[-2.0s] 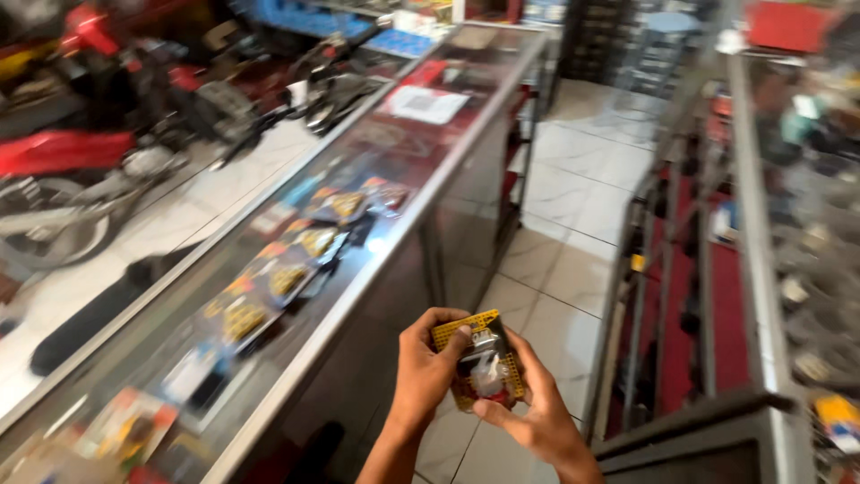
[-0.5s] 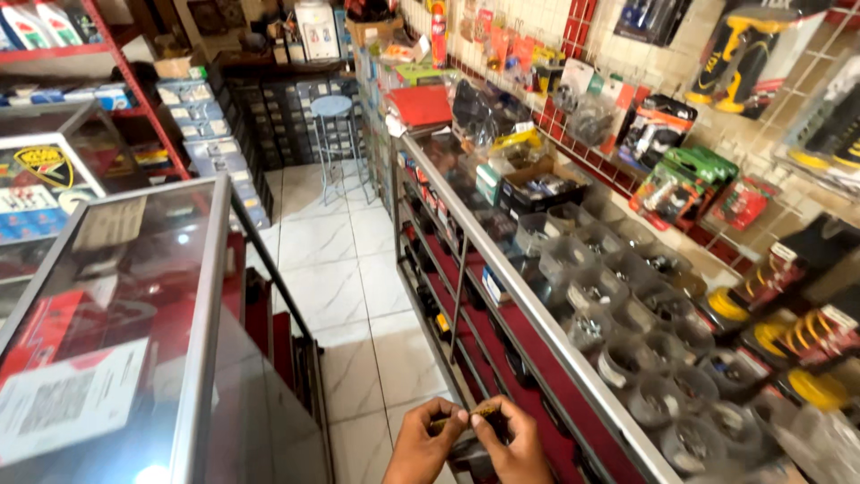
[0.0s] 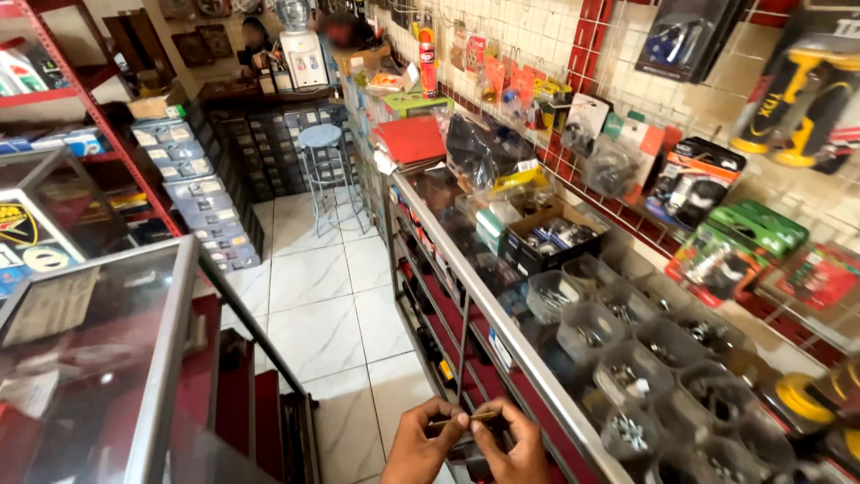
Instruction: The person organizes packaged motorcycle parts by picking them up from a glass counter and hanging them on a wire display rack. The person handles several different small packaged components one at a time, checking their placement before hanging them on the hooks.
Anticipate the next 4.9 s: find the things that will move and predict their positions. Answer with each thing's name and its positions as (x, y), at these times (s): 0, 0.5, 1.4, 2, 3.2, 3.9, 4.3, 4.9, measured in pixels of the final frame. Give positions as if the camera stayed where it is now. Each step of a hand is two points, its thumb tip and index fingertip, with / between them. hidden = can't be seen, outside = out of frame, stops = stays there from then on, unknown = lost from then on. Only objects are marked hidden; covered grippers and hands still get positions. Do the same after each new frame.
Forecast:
yellow Panom blister pack with red part: (468, 433) (487, 330) (479, 201) (495, 91) (544, 13) outside (573, 11) (589, 7)
left hand: (465, 419)/(461, 424) (487, 316)/(483, 317) (479, 182)/(480, 185) (496, 71)/(499, 72) outside outside outside outside/(609, 2)
right hand: (475, 427)/(477, 424) (497, 327)/(498, 325) (498, 207)/(502, 206) (520, 91)/(527, 90) outside outside outside (566, 41)/outside

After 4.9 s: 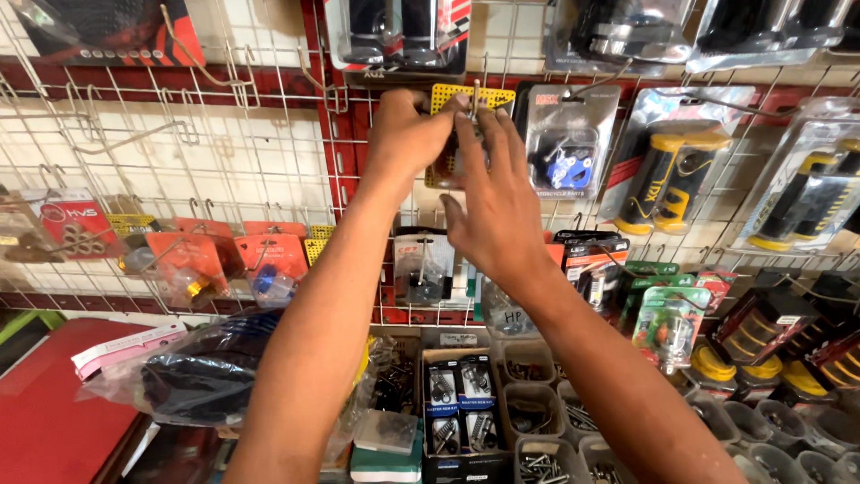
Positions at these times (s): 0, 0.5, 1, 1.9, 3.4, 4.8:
left hand: (463, 97)/(450, 115) (415, 77)/(417, 90) (404, 79)/(417, 101) (429, 106)/(425, 115) (447, 231)/(444, 202) outside
right hand: (454, 198)/(465, 118) (481, 189)/(466, 123) (480, 184)/(466, 109) (482, 188)/(471, 106) (476, 261)/(467, 206) outside

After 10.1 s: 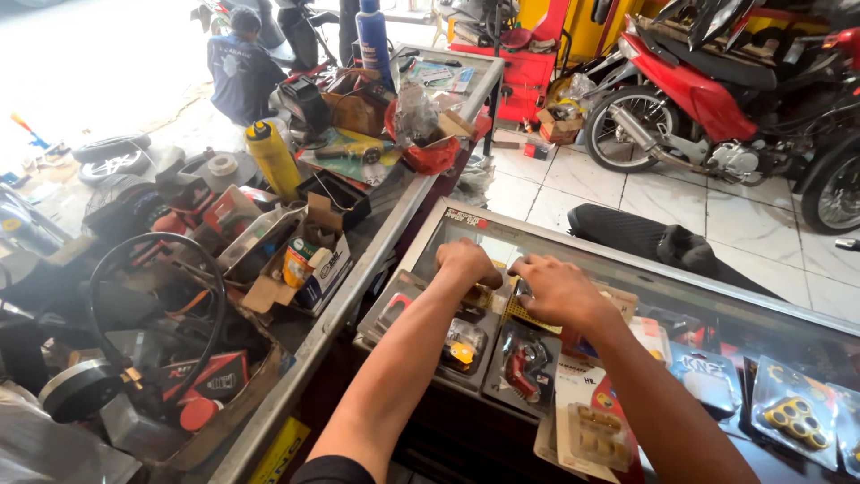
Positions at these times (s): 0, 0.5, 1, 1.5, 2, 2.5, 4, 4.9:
yellow Panom blister pack with gold part: (481, 289) (501, 229) (562, 248) (652, 403) outside outside hidden hidden
left hand: (495, 286)/(474, 264) (524, 232)/(469, 206) (581, 246)/(522, 224) (663, 427)/(619, 360) outside outside unknown
right hand: (523, 300)/(515, 270) (516, 248)/(536, 209) (602, 260)/(594, 228) (666, 452)/(695, 391) outside outside unknown

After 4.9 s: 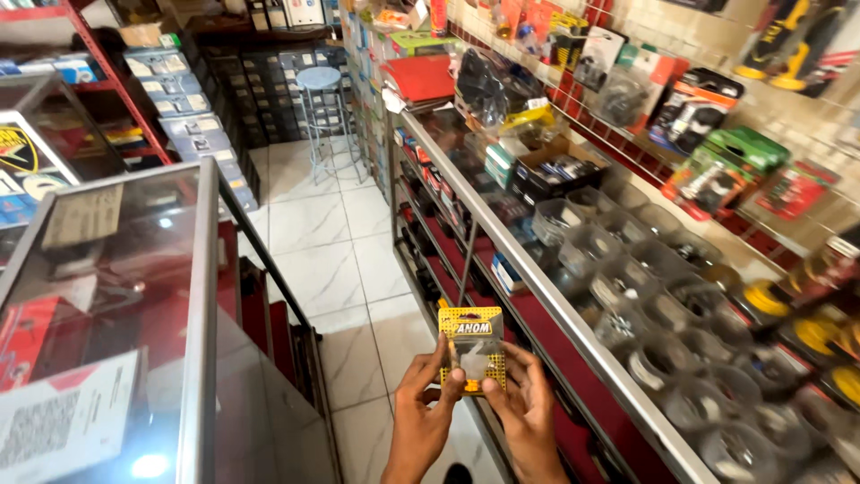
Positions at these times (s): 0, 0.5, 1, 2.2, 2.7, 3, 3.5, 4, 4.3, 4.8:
yellow Panom blister pack with gold part: (472, 351) (472, 231) (487, 200) (461, 123) (480, 114) (499, 110) (535, 66) outside outside outside
left hand: (461, 371)/(447, 335) (474, 241)/(457, 209) (486, 216)/(479, 179) (431, 107)/(449, 83) (481, 77)/(483, 80) (503, 73)/(503, 74) (534, 19)/(535, 26) outside outside outside
right hand: (487, 381)/(500, 346) (485, 250)/(497, 232) (498, 213)/(509, 199) (477, 109)/(477, 113) (500, 95)/(498, 97) (512, 94)/(513, 94) (544, 47)/(549, 42) outside outside outside

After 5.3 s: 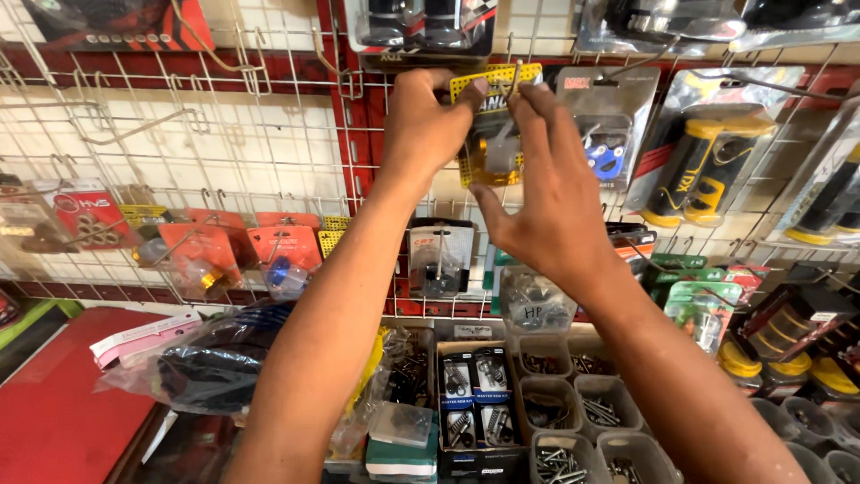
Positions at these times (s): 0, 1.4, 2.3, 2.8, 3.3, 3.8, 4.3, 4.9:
yellow Panom blister pack with gold part: (494, 126) (490, 122) (516, 136) (516, 136) hidden hidden hidden hidden
left hand: (482, 84)/(469, 85) (478, 131)/(448, 111) (425, 372)/(404, 313) (421, 461)/(395, 414) outside outside unknown
right hand: (483, 188)/(514, 100) (518, 174)/(497, 113) (443, 387)/(440, 329) (436, 470)/(417, 412) outside outside unknown

